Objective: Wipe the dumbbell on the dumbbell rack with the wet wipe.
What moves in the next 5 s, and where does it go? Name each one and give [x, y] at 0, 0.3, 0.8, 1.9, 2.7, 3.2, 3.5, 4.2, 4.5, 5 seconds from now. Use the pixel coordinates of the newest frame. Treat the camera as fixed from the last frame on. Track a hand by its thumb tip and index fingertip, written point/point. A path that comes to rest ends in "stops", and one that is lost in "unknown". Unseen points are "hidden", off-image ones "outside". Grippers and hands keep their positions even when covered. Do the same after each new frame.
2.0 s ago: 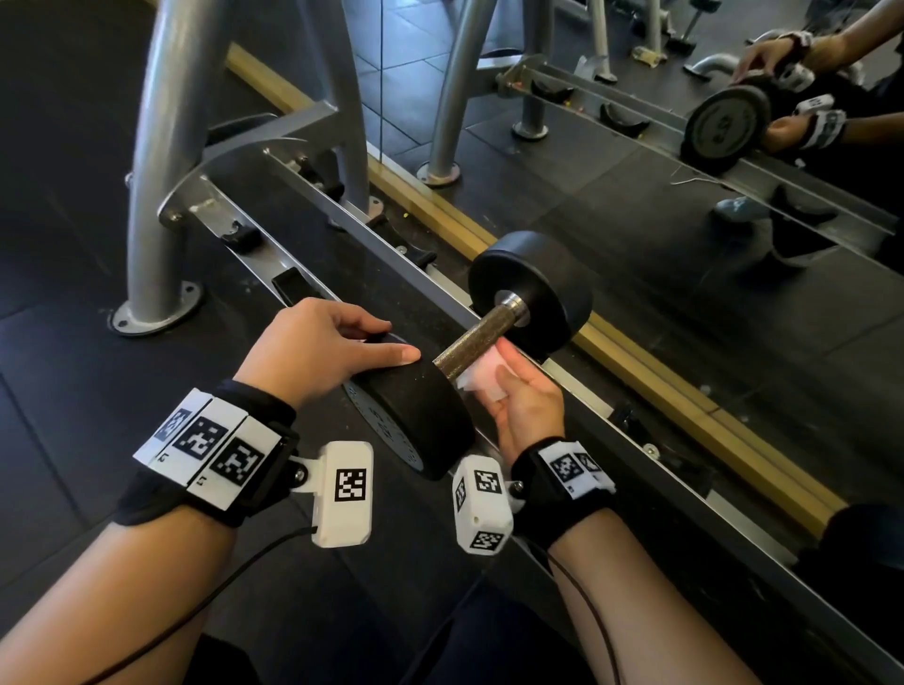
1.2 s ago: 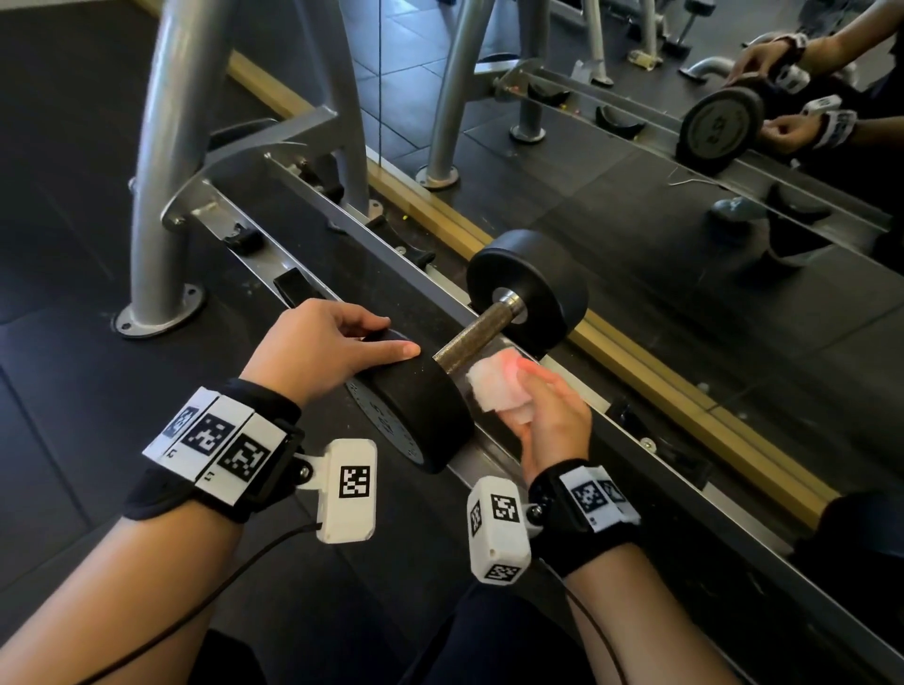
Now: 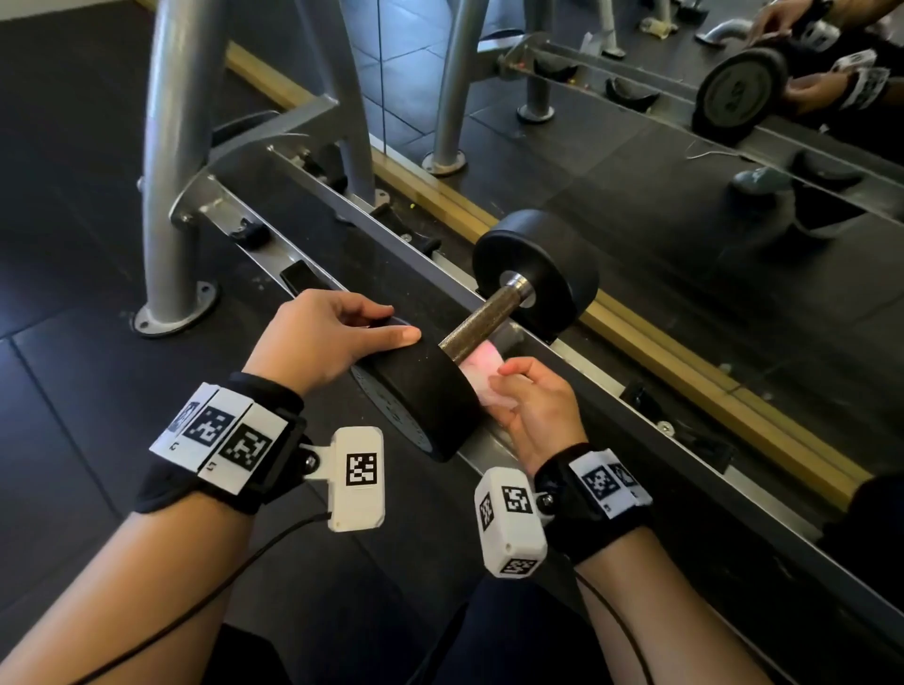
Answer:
pink-stained white wet wipe: [484, 373] [480, 358] [499, 341] [457, 282] [451, 332] [456, 299] [451, 324] [445, 314] [458, 322] [449, 288]
right hand: [491, 386]/[496, 375] [484, 363]/[488, 353] [506, 346]/[505, 336] [467, 291]/[437, 270] [445, 328]/[430, 338] [454, 289]/[447, 293] [448, 311]/[443, 325] [443, 293]/[431, 310] [460, 319]/[455, 326] [459, 281]/[440, 293]

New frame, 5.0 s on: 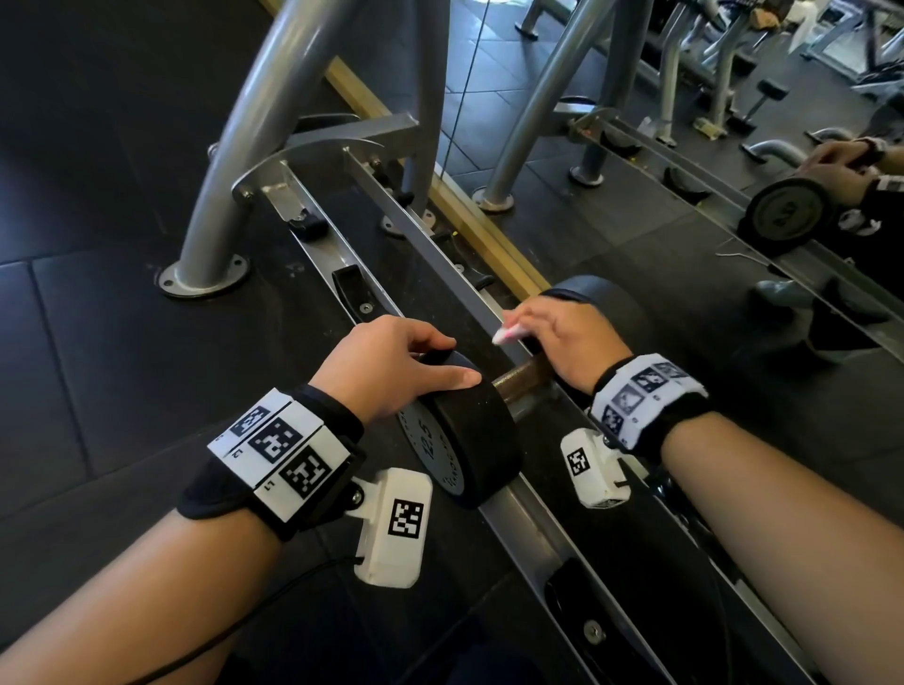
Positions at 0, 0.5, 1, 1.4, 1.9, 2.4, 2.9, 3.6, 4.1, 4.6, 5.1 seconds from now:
pink-stained white wet wipe: [510, 333] [502, 362] [499, 374] [497, 356] [544, 320] [511, 366] [519, 332] [502, 369] [528, 331] [537, 352] [522, 390]
right hand: [521, 330]/[500, 336] [504, 337]/[491, 356] [494, 356]/[481, 375] [499, 351]/[488, 352] [554, 293]/[538, 302] [515, 347]/[501, 361] [530, 301]/[510, 314] [503, 352]/[490, 370] [544, 315]/[526, 321] [538, 325]/[531, 332] [530, 357]/[515, 371]

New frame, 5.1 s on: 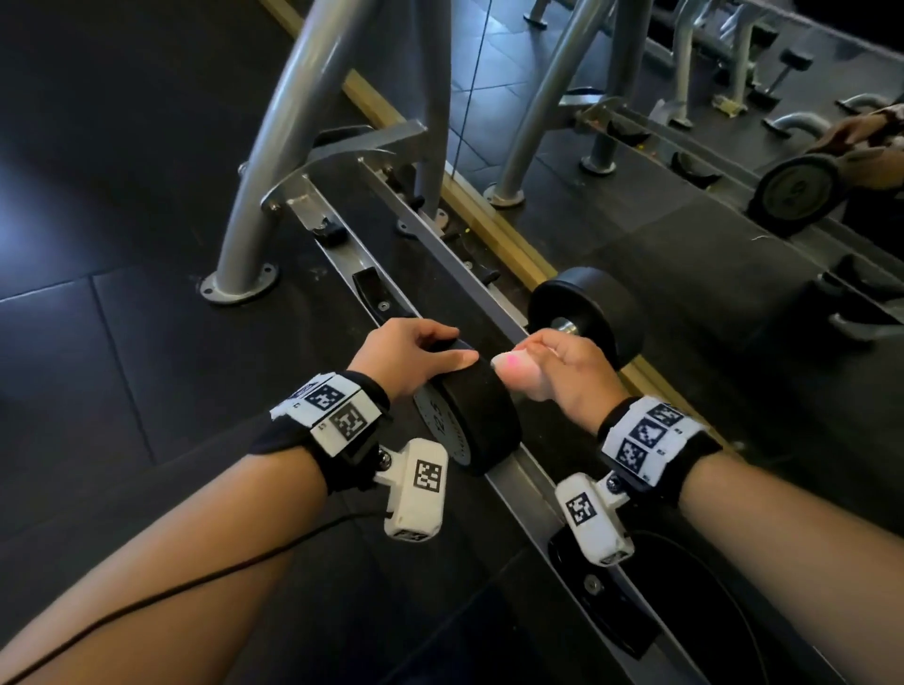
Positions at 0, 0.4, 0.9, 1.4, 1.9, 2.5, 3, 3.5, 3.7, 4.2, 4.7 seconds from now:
pink-stained white wet wipe: [518, 371] [674, 394] outside outside outside outside outside outside outside outside outside
left hand: [475, 352]/[459, 329] [473, 352]/[478, 343] [689, 456]/[726, 401] outside outside outside outside outside outside outside outside
right hand: [525, 343]/[512, 355] [703, 355]/[669, 358] outside outside outside outside outside outside outside outside outside

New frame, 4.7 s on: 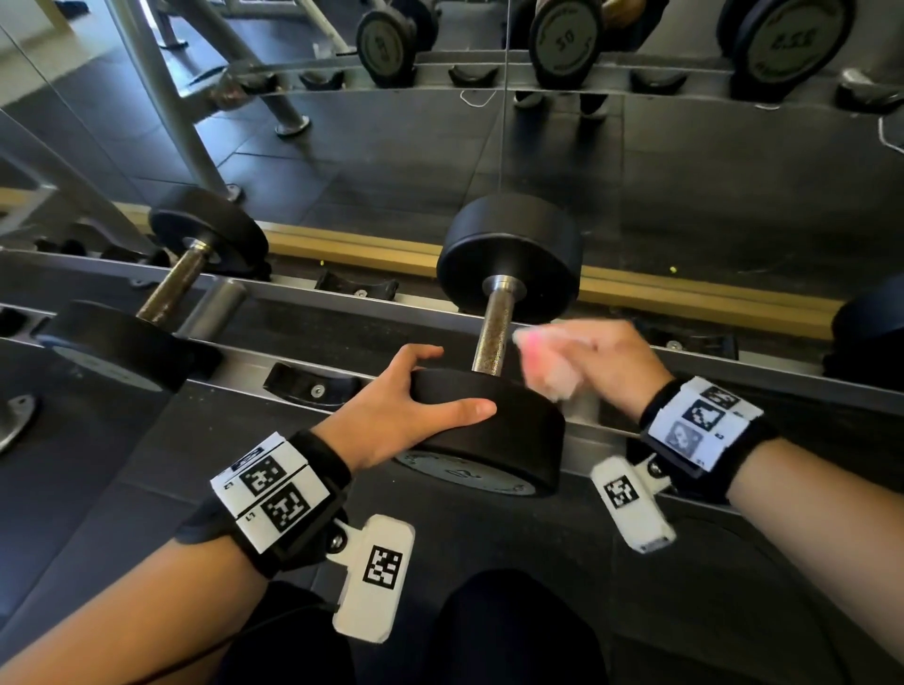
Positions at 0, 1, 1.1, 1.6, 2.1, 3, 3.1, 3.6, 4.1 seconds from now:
pink-stained white wet wipe: [545, 360] [555, 329] [535, 344] [534, 375] [460, 274] [433, 291] [453, 273] [484, 314] [428, 314]
left hand: [487, 414]/[449, 347] [483, 412]/[453, 356] [482, 413]/[453, 357] [478, 408]/[450, 350] [425, 294]/[440, 295] [425, 272]/[453, 250] [435, 266]/[470, 251] [472, 320]/[515, 295] [440, 290]/[458, 272]
right hand: [544, 337]/[531, 334] [547, 316]/[546, 295] [528, 334]/[520, 316] [520, 357]/[499, 355] [479, 265]/[477, 258] [492, 388]/[495, 369] [495, 411]/[497, 381] [501, 410]/[498, 374] [502, 403]/[498, 373]

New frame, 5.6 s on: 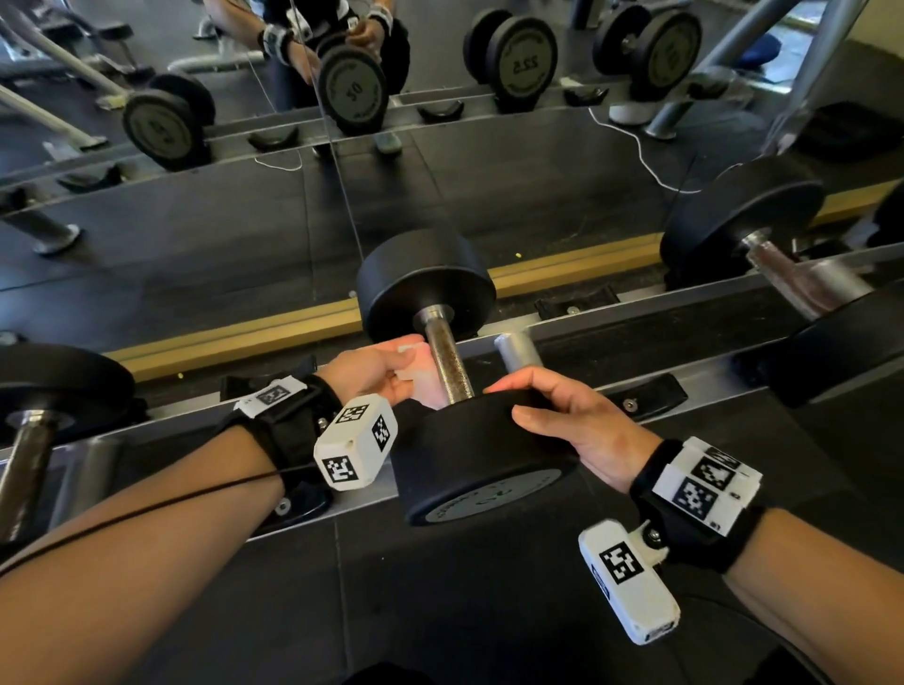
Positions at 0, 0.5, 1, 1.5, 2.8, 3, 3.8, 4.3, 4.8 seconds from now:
pink-stained white wet wipe: [421, 373] [422, 368] [420, 364] [418, 372] [433, 364] [439, 381] [439, 390] [386, 393] hidden
left hand: [411, 363]/[424, 347] [416, 360]/[429, 347] [414, 355]/[423, 339] [403, 361]/[416, 342] [442, 341]/[450, 329] [445, 379]/[466, 369] [436, 390]/[466, 382] [371, 368]/[391, 356] unknown

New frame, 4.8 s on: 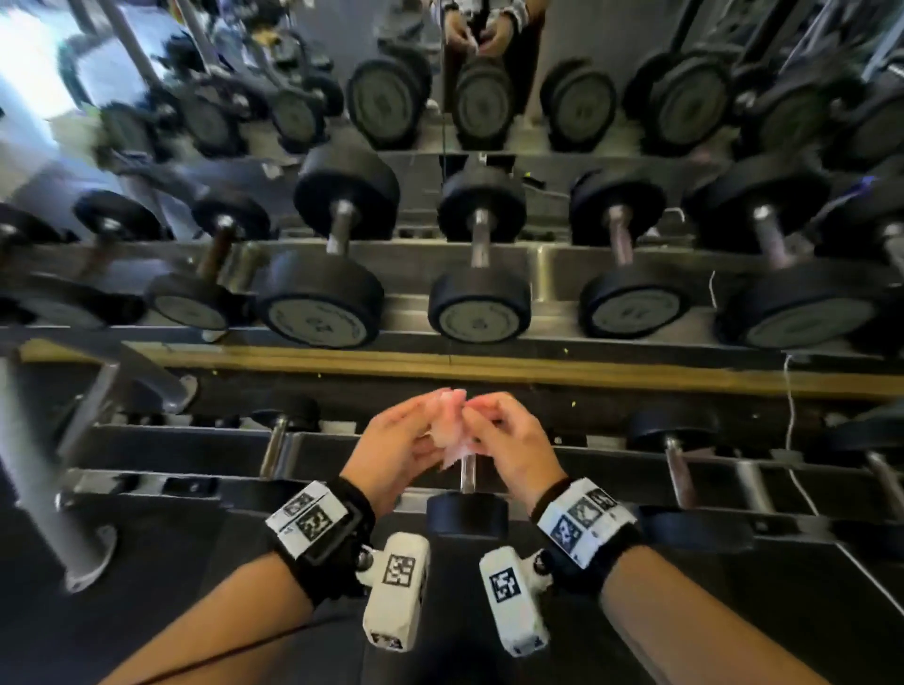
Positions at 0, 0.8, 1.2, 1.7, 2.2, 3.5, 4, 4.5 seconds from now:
pink-stained white wet wipe: [453, 428] [498, 314] [452, 213] [437, 170] [471, 164] [495, 258] [533, 245] [638, 252]
left hand: [435, 402]/[456, 397] [423, 286]/[423, 257] [422, 205]/[396, 159] [431, 156]/[424, 134] [424, 127]/[424, 86] [484, 256]/[479, 267] [497, 230]/[495, 209] [584, 256]/[555, 240]
right hand: [462, 417]/[464, 415] [531, 277]/[528, 278] [477, 190]/[471, 177] [442, 164]/[444, 162] [492, 112]/[492, 86] [501, 228]/[511, 227] [543, 221]/[551, 218] [647, 231]/[644, 220]

